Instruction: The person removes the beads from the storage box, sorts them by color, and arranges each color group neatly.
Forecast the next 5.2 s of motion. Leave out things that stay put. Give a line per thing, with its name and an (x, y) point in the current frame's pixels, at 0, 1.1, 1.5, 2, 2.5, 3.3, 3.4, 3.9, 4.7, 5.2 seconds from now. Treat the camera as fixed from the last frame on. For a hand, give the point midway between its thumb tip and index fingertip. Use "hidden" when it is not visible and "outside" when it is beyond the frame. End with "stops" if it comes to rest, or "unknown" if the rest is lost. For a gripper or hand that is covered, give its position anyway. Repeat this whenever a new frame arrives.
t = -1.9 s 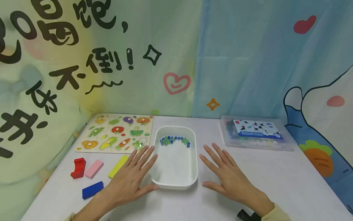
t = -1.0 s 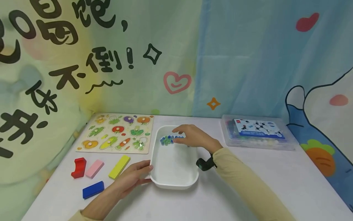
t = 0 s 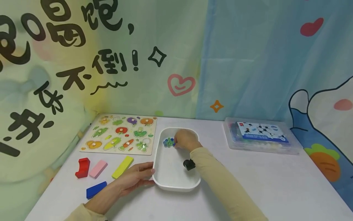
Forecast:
dark blue glass bead: hidden (209, 143) (216, 163) (214, 165) stops
light blue glass bead: hidden hidden hidden hidden hidden hidden hidden (163, 148) (192, 139) (219, 162)
right hand: (180, 145) (211, 144) (219, 162) (218, 165) (217, 161) (172, 142) (170, 144) (168, 148) (196, 139) (223, 160)

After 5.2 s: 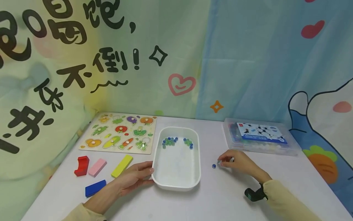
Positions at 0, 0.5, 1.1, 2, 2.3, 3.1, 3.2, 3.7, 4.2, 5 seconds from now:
light blue glass bead: hidden hidden hidden hidden hidden (165, 144) (166, 143) (185, 139) (221, 160) (222, 166)
right hand: (222, 160) (221, 164) (221, 164) (183, 132) (169, 138) (170, 145) (170, 144) (189, 139) (224, 158) (225, 164)

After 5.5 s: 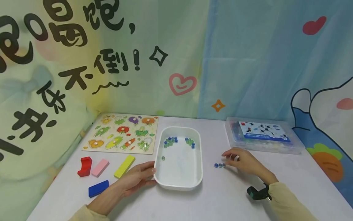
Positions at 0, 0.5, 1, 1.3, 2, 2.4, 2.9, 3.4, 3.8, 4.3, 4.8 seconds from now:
blue glass bead: hidden hidden hidden hidden (167, 145) (169, 141) (186, 138) (226, 158) (229, 164) stops
right hand: (227, 157) (194, 136) (171, 141) (170, 142) (171, 145) (173, 142) (191, 138) (228, 157) (232, 163) (231, 164) (231, 158)

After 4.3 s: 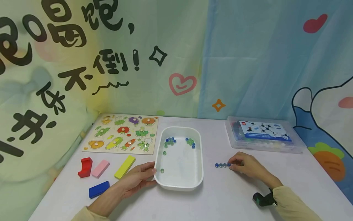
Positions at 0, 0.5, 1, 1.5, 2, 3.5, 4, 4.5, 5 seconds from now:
dark blue glass bead: hidden hidden hidden hidden (175, 139) (231, 153) (233, 162) stops
right hand: (232, 164) (232, 157) (210, 140) (180, 137) (179, 140) (232, 153) (235, 162) stops

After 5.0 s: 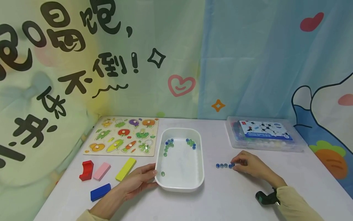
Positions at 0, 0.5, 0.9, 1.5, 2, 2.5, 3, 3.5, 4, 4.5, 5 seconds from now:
dark blue glass bead: hidden hidden hidden hidden hidden hidden hidden (169, 139) (214, 141) (238, 163) (237, 164)
right hand: (235, 164) (234, 164) (235, 164) (224, 148) (178, 138) (171, 142) (171, 143) (174, 139) (217, 142) (240, 162) (240, 163)

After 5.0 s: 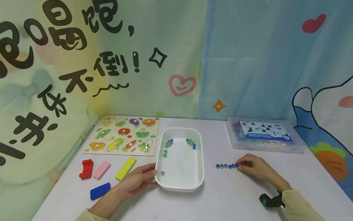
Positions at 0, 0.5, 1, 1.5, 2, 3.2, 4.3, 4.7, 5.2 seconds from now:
light blue glass bead: hidden hidden hidden hidden hidden (169, 146) (191, 140) (234, 153) (243, 164)
right hand: (239, 164) (239, 164) (231, 148) (187, 134) (172, 140) (174, 147) (196, 141) (234, 153) (242, 165)

